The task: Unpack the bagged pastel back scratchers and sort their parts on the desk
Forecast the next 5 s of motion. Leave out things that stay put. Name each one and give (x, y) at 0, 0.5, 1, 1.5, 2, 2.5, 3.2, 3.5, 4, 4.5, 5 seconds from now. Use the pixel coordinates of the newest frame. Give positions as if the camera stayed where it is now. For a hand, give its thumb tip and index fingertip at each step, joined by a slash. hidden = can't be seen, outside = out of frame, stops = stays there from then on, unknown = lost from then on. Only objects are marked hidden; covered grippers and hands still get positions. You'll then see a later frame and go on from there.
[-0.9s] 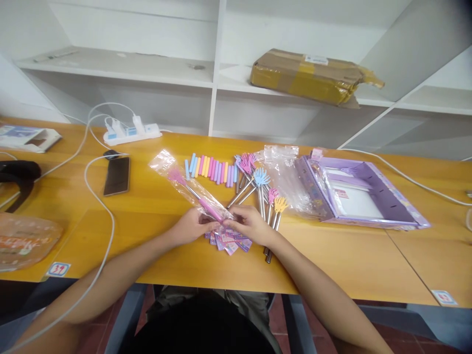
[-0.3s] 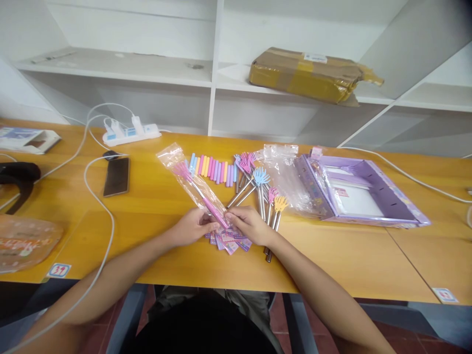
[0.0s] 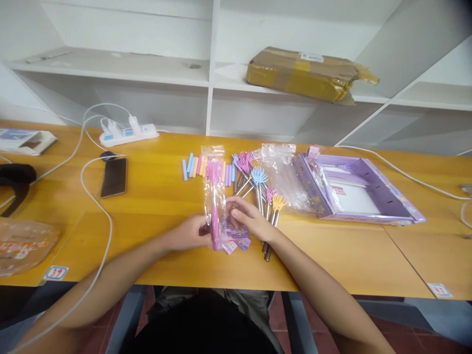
pink back scratcher in clear bag: (215, 204) (209, 234) (207, 245) (207, 271) (207, 281) stops
small purple label card: hidden hidden hidden hidden hidden hidden (231, 216) (235, 208) (227, 210) (224, 221) (222, 227)
left hand: (221, 243)/(219, 239) (206, 201)/(207, 200) (214, 207)/(206, 184) (217, 219)/(216, 211) (219, 236)/(222, 223) (214, 214)/(216, 209) (218, 228)/(220, 219) (219, 225)/(221, 218) (214, 218)/(221, 213) stops
right hand: (231, 211)/(224, 206) (215, 233)/(216, 236) (217, 239)/(219, 242) (230, 222)/(231, 218) (232, 228)/(230, 216) (230, 230)/(231, 218) (232, 214)/(239, 214) (237, 204)/(244, 206) (232, 213)/(237, 209) (231, 217)/(227, 217) (230, 216)/(227, 209)

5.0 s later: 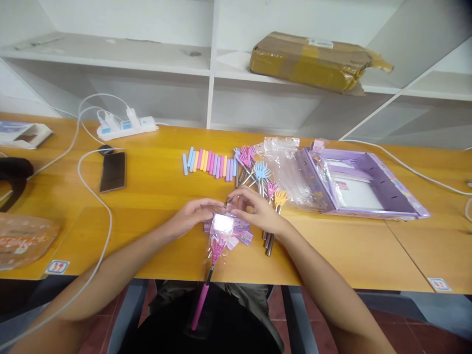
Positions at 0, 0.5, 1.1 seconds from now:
left hand: (216, 215)/(224, 207) (223, 236)/(228, 217) (223, 229)/(225, 224)
right hand: (231, 211)/(228, 204) (231, 225)/(230, 226) (223, 232)/(231, 227)

